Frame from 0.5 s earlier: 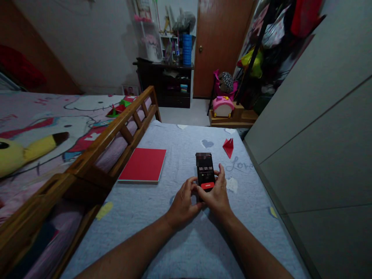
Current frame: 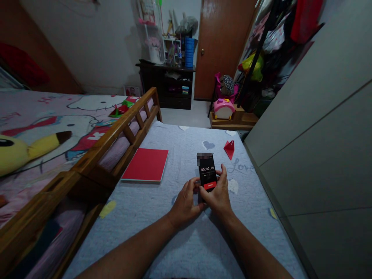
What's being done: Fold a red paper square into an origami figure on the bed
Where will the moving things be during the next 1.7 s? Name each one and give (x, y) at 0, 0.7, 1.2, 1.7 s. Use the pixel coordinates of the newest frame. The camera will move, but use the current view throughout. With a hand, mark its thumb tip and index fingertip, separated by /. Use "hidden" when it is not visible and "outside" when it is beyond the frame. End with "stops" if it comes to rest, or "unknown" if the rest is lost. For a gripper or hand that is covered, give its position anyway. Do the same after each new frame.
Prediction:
left hand: (205, 204)/(201, 180) (195, 194)/(198, 182) stops

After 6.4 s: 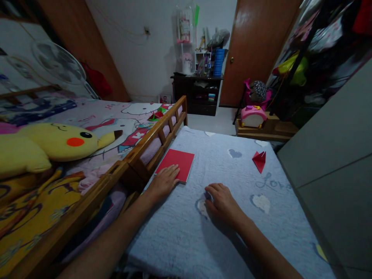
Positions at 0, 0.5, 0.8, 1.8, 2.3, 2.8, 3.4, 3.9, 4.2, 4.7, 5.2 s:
red paper square: (176, 165) (176, 165) (177, 164) (178, 166) (177, 167) (186, 170) (222, 206) (224, 201) (225, 192) (230, 183) (226, 186)
left hand: (179, 180)/(181, 171) (177, 180)/(181, 174) (175, 179)/(180, 174) (168, 165)/(166, 159) (176, 186)/(175, 169) (176, 179)/(182, 177) (210, 210)/(215, 211) (212, 204)/(211, 205) (210, 197)/(212, 199) (217, 186)/(219, 186) (213, 190)/(209, 194)
right hand: (208, 200)/(204, 193) (210, 199)/(206, 193) (209, 199)/(205, 193) (186, 182)/(187, 167) (181, 184)/(179, 176) (193, 182)/(187, 178) (247, 216)/(240, 214) (245, 218)/(236, 214) (242, 206)/(238, 209) (251, 190)/(248, 191) (243, 194)/(241, 196)

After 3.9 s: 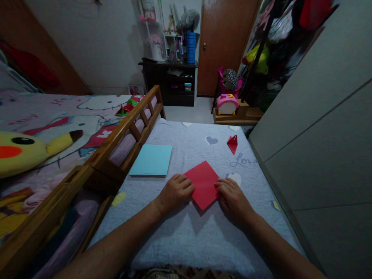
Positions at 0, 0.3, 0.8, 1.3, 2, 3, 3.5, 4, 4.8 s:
red paper square: (203, 184) (204, 176) (207, 168) (205, 171) (204, 169) (205, 170) (205, 170) (207, 180) (205, 177)
left hand: (193, 190)/(191, 191) (190, 184)/(192, 186) (195, 172)/(197, 172) (193, 178)/(190, 181) (201, 184)/(206, 174) (204, 193)/(204, 175) (203, 193)/(205, 177) (206, 196)/(212, 190) (203, 188)/(207, 184)
right hand: (221, 195)/(214, 193) (219, 186)/(215, 189) (224, 170)/(222, 171) (220, 175)/(218, 177) (218, 174)/(219, 177) (218, 173)/(218, 172) (218, 174)/(217, 174) (221, 180)/(219, 181) (219, 180)/(216, 172)

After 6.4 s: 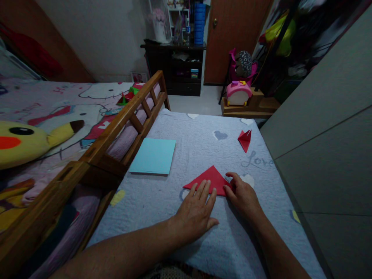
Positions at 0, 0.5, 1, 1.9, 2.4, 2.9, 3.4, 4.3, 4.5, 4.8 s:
left hand: (220, 223)/(216, 191) (219, 222)/(216, 191) (219, 221)/(216, 190) (218, 224)/(217, 191) (219, 231)/(216, 192) (215, 224)/(216, 192) (216, 225)/(216, 192) (218, 230)/(216, 193) (218, 230)/(216, 192) (207, 229)/(211, 193)
right hand: (226, 185)/(225, 175) (226, 185)/(225, 175) (226, 185)/(225, 174) (227, 185)/(226, 175) (238, 188)/(235, 177) (214, 211)/(208, 191) (215, 220)/(214, 193) (232, 218)/(235, 192) (218, 219)/(216, 193) (219, 219)/(216, 194)

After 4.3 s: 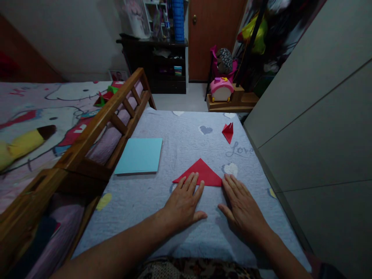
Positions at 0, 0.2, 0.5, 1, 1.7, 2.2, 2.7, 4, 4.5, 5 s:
red paper square: (199, 173) (200, 173) (201, 173) (200, 174) (199, 175) (200, 176) (202, 155) stops
left hand: (207, 216)/(204, 183) (208, 216)/(204, 183) (197, 217)/(199, 184) (175, 217)/(177, 183) (176, 193)/(180, 178) (188, 183)/(189, 166) (193, 159)/(193, 148) (192, 177)/(188, 165) (191, 177)/(185, 168) (189, 175)/(183, 172)
right hand: (219, 203)/(221, 180) (207, 207)/(204, 183) (208, 206)/(204, 184) (209, 206)/(204, 184) (215, 176)/(213, 167) (203, 173)/(205, 170) (213, 148)/(212, 138) (207, 172)/(204, 164) (225, 171)/(222, 163) (224, 162)/(223, 157)

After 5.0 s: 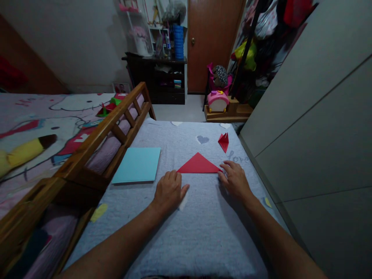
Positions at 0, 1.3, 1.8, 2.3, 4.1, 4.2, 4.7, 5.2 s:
red paper square: (198, 165) (194, 167) (195, 165) (199, 171) (195, 179) (194, 177) (194, 175) (195, 174)
left hand: (186, 184)/(180, 181) (187, 179)/(185, 165) (181, 175)/(184, 168) (186, 187)/(192, 188) (190, 193)/(192, 192) (190, 190)/(192, 190) (187, 183)/(188, 167) (184, 179)/(188, 172)
right hand: (220, 171)/(219, 166) (202, 165)/(202, 153) (207, 165)/(205, 166) (212, 168)/(210, 171) (208, 191)/(200, 184) (206, 191)/(200, 187) (202, 178)/(201, 181) (203, 174)/(203, 170)

